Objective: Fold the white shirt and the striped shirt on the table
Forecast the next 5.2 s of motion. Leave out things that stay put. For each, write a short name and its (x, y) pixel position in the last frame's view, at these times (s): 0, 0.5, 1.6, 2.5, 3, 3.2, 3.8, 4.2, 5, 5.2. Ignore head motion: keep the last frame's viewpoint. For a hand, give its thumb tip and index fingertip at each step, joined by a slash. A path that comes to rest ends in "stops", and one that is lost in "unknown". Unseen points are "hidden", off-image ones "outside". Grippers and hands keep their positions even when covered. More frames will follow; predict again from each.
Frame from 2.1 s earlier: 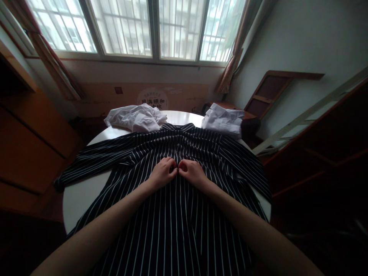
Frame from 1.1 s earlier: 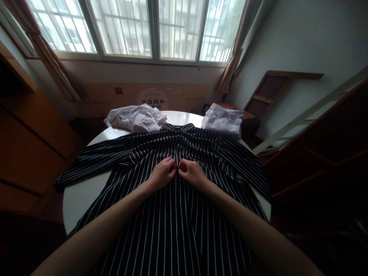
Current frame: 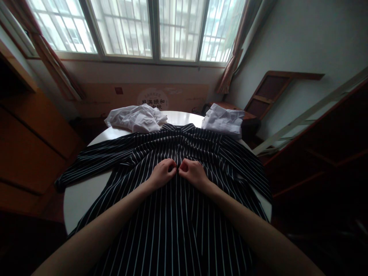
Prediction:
black shirt with white stripes: (178, 184) (179, 185) (179, 184) (179, 184) (179, 184) (178, 185) (178, 175) (177, 171) (178, 177) (178, 178)
left hand: (175, 169)/(175, 169) (175, 168)/(176, 169) (175, 169)/(176, 168) (178, 168)/(176, 169) (177, 168)/(176, 166) (177, 168)/(178, 160) (177, 156)/(178, 149) (175, 149)/(175, 148) (179, 159)/(173, 163) (179, 163)/(174, 163)
right hand: (180, 170)/(180, 170) (180, 169)/(180, 169) (180, 167)/(179, 168) (180, 166)/(179, 168) (180, 173)/(179, 168) (180, 177)/(179, 168) (182, 161)/(181, 156) (182, 155)/(180, 154) (178, 172)/(183, 178) (181, 176)/(183, 178)

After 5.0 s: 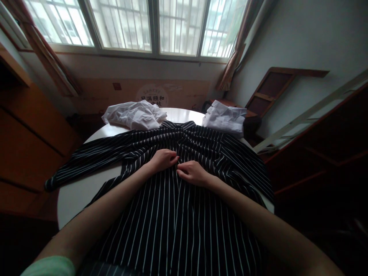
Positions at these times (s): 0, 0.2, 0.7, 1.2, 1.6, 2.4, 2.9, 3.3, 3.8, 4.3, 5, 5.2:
left hand: (178, 158)/(172, 162) (178, 162)/(174, 162) (181, 180)/(181, 176) (179, 183)/(179, 179) (179, 184)/(176, 181) (177, 181)/(176, 181) (181, 178)/(180, 179) (179, 179)/(180, 181) (181, 178)/(180, 178) (181, 175)/(179, 174) stops
right hand: (178, 172)/(182, 177) (180, 176)/(183, 178) (186, 178)/(183, 171) (184, 182)/(186, 180) (184, 180)/(184, 179) (185, 180)/(182, 178) (186, 176)/(183, 175) stops

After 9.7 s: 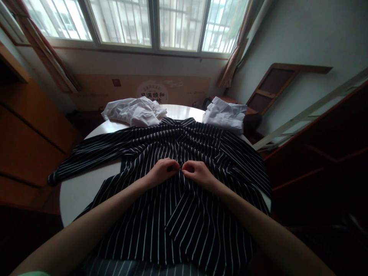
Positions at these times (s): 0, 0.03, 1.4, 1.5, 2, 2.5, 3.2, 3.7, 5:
left hand: (176, 171)/(178, 171) (176, 171)/(178, 171) (178, 169)/(177, 172) (178, 170)/(177, 172) (179, 170)/(180, 171) (179, 170)/(180, 171) (179, 170)/(181, 170) (176, 170)/(180, 167) (175, 186)/(177, 194)
right hand: (183, 171)/(182, 172) (183, 171)/(182, 172) (184, 171)/(182, 172) (184, 171)/(183, 172) (184, 167)/(184, 170) (184, 167)/(183, 169) (185, 171)/(181, 170) (185, 169)/(183, 166) (193, 218)/(200, 218)

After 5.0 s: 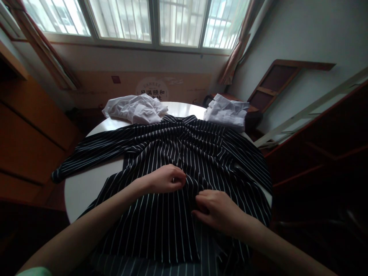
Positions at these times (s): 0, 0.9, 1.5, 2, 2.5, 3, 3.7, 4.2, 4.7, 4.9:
black shirt with white stripes: (180, 175) (178, 176) (178, 166) stops
left hand: (178, 183)/(180, 190) (184, 205)/(187, 203) (182, 168)/(179, 167) (181, 172)/(180, 170) (178, 176)/(180, 171) (178, 175)/(180, 173) stops
right hand: (196, 213)/(203, 213) (197, 203)/(195, 203) (183, 162)/(181, 161) (186, 167)/(185, 167) (186, 165)/(189, 169) (191, 164)/(189, 166) (188, 169)/(185, 166) (186, 169)/(183, 169) (185, 171)/(181, 170) (185, 171)/(180, 170)

